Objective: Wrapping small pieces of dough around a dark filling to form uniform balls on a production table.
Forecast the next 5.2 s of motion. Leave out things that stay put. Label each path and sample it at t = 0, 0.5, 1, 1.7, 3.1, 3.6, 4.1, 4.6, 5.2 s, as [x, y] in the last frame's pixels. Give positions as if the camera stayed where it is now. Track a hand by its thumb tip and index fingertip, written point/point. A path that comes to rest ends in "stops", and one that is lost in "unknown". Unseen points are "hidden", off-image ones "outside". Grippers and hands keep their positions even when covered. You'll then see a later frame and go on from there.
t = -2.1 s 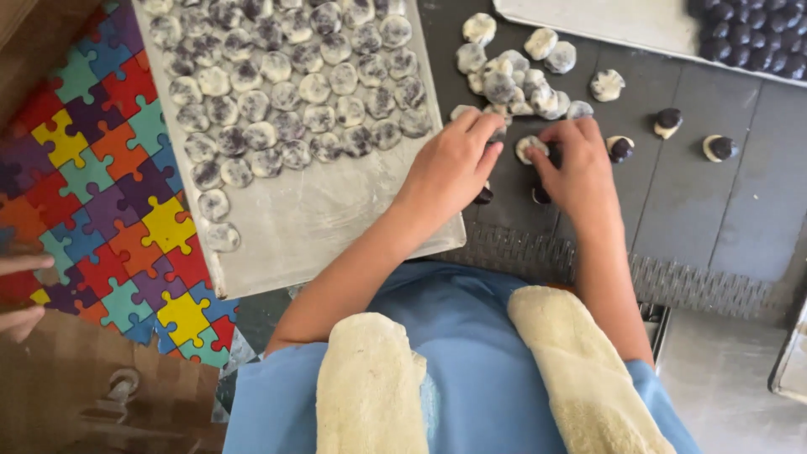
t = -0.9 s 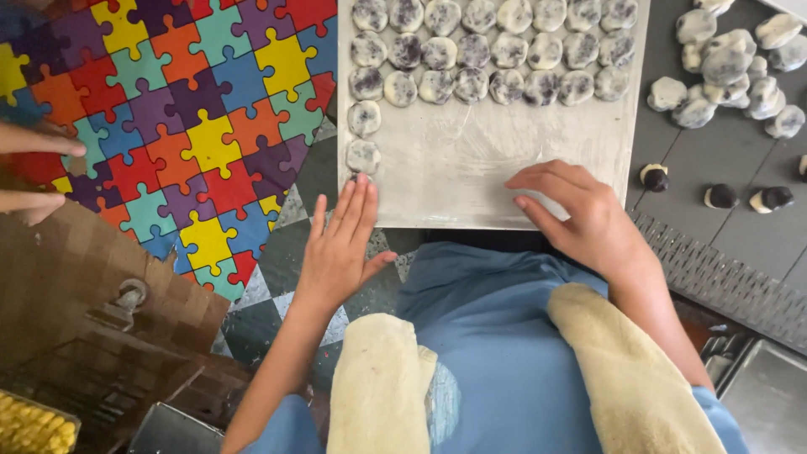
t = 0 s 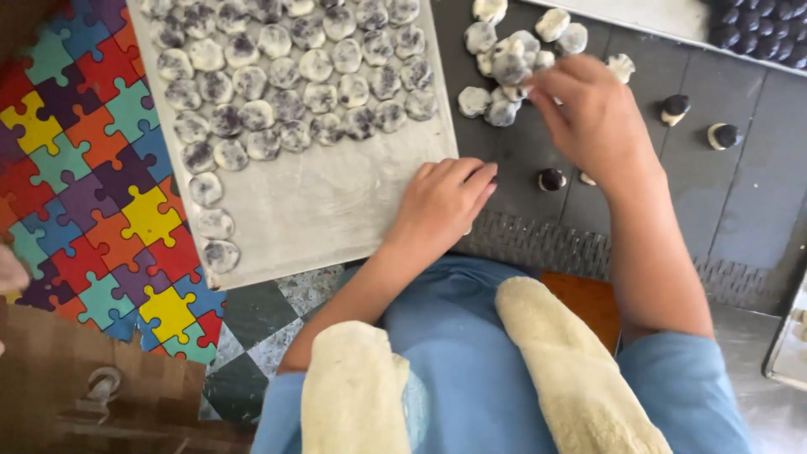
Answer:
dough piece with dark filling: [489, 182] [488, 192] [540, 215] [633, 224] [641, 214] [645, 211] [636, 212] [627, 213] [715, 189]
left hand: [483, 194]/[486, 171] [481, 207]/[494, 180] [541, 226]/[548, 204] [633, 232]/[634, 217] [640, 224]/[651, 207] [641, 211]/[662, 202] [642, 222]/[646, 198] [565, 189]/[571, 179] [548, 213]/[573, 178]
right hand: [532, 104]/[523, 93] [495, 204]/[500, 180] [544, 226]/[555, 199] [643, 229]/[646, 210] [649, 222]/[659, 204] [657, 210]/[666, 203] [632, 215]/[659, 228] [635, 213]/[629, 191] [702, 216]/[712, 208]

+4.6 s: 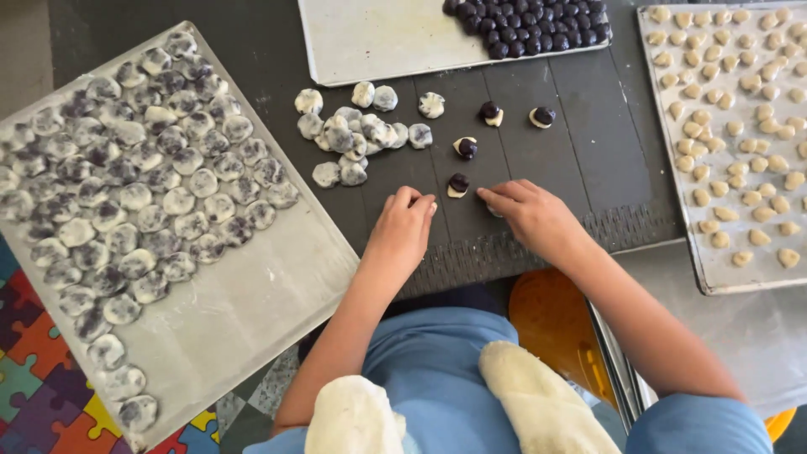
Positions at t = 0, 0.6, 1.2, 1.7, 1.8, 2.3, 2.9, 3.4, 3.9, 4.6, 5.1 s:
dough piece with dark filling: [496, 208] [533, 159] [515, 166] stops
dough piece with dark filling: [427, 212] [430, 220] [420, 211] [422, 218] [420, 221] [403, 210] [404, 197] [403, 201] stops
left hand: [430, 212]/[433, 201] [428, 237]/[431, 199] [418, 217]/[418, 199] [418, 229]/[416, 202] [418, 230]/[414, 208] [402, 224]/[397, 201] [397, 198]/[395, 189] [398, 201]/[396, 190] [407, 208]/[406, 203] [419, 211]/[400, 190] [373, 195]/[370, 179]
right hand: [500, 205]/[485, 190] [537, 187]/[535, 177] [427, 225]/[427, 196] [430, 224]/[424, 206] [428, 227]/[422, 203] [407, 204]/[397, 194] [408, 211]/[404, 197] [412, 215]/[404, 198] [410, 204]/[404, 192] [407, 207]/[431, 198] [398, 192]/[405, 181]

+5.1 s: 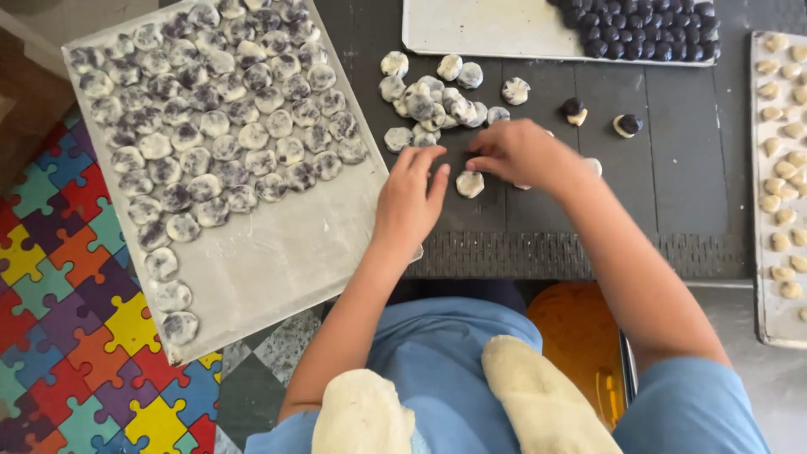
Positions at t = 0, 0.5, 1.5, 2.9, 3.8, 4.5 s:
dough piece with dark filling: [470, 184] [561, 165] [612, 144] stops
dough piece with dark filling: [522, 184] [522, 184] [540, 182] [504, 184] [505, 181] hidden
left hand: [446, 166]/[446, 149] [456, 163]/[460, 148] [530, 192]/[536, 169] [499, 185]/[500, 171] [499, 184]/[507, 169] [517, 194]/[509, 170]
right hand: [468, 169]/[475, 160] [557, 175]/[560, 160] [538, 193]/[545, 174] [510, 198]/[510, 182] [508, 184]/[509, 171] [508, 191]/[539, 196]

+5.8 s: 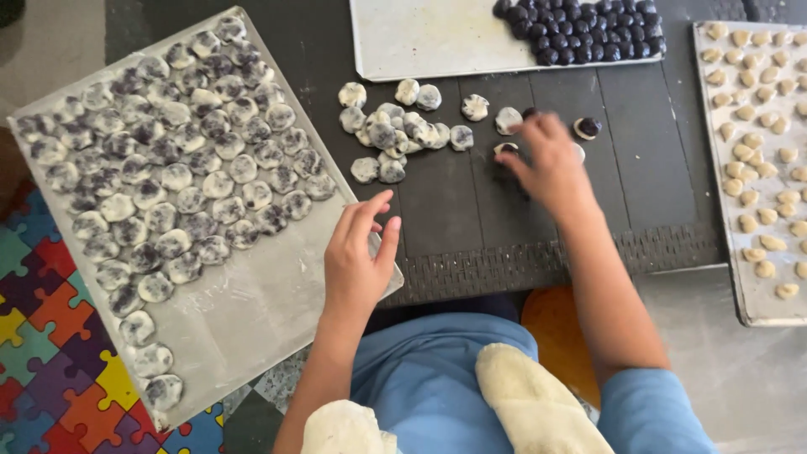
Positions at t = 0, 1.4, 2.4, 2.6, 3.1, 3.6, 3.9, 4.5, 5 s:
dough piece with dark filling: [507, 153] [472, 213] [449, 211] [452, 212] [445, 203] [449, 208] [447, 206] [444, 209] [442, 212]
left hand: [395, 219]/[391, 194] [470, 222]/[468, 201] [447, 210]/[445, 199] [445, 206]/[449, 198] [442, 204]/[440, 191] [445, 210]/[439, 185] [441, 208]/[442, 185] [458, 216]/[446, 188] [396, 203]/[389, 182]
right hand: [503, 148]/[516, 123] [474, 219]/[472, 198] [458, 221]/[456, 207] [461, 215]/[459, 209] [456, 218]/[453, 202] [456, 207]/[450, 195] [462, 192]/[461, 186] [452, 210]/[477, 213] [445, 210]/[437, 198]

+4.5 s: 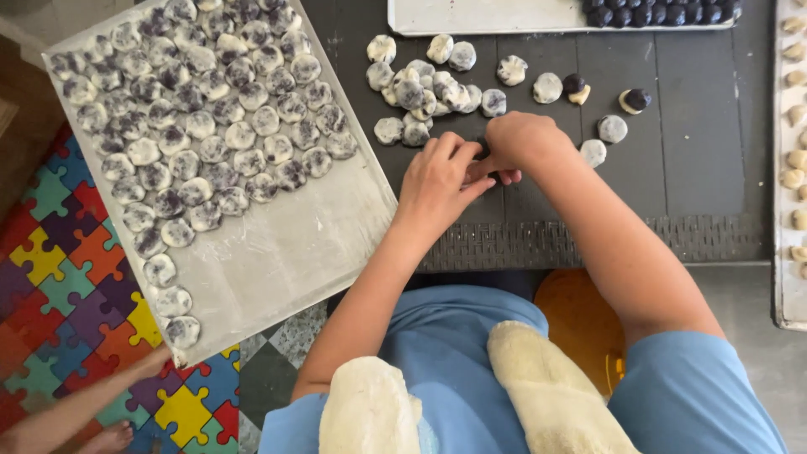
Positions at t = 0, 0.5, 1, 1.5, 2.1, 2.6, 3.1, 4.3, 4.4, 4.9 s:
dough piece with dark filling: [471, 175] [468, 178] [636, 26] [620, 39] stops
dough piece with dark filling: [576, 87] [576, 87] [576, 87] [579, 101] [503, 161] [488, 171] [470, 173] stops
left hand: [485, 184]/[475, 153] [422, 162]/[416, 139] [429, 161]/[428, 141] [435, 168]/[437, 149] [500, 178]/[502, 146] [488, 177]/[485, 158] [466, 176]/[465, 160] [469, 168]/[463, 142] [468, 170]/[464, 154] [480, 178]/[473, 158]
right hand: [479, 179]/[506, 183] [472, 176]/[464, 163] [628, 56]/[637, 41] [574, 114]/[586, 93] [507, 178]/[509, 138] [495, 179]/[489, 149] [478, 177]/[476, 159] [479, 170]/[474, 158] [478, 167]/[474, 158] [471, 170]/[503, 181]

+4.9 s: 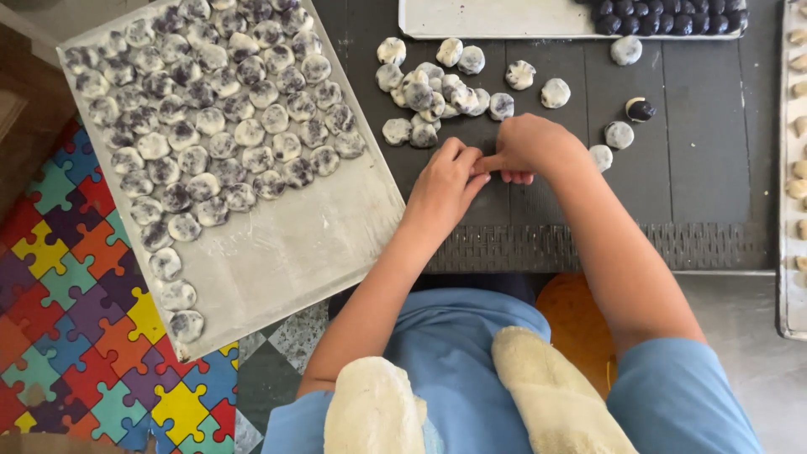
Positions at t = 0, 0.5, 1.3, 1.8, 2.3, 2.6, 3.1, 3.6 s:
dough piece with dark filling: [480, 173] [483, 172] [504, 142] stops
dough piece with dark filling: [639, 110] [639, 110] [543, 154] [514, 168] [483, 185] stops
left hand: [486, 181]/[479, 161] [484, 171]/[477, 165] [538, 165]/[544, 133] [511, 175]/[508, 148] [483, 182]/[477, 173] [476, 179]/[475, 173] [478, 182]/[478, 169] [483, 182]/[481, 177]
right hand: [477, 173]/[509, 185] [664, 95]/[658, 117] [542, 169]/[561, 118] [522, 178]/[529, 146] [488, 179]/[492, 175] [488, 196]/[488, 180] [490, 195]/[490, 179] [492, 184]/[485, 171]

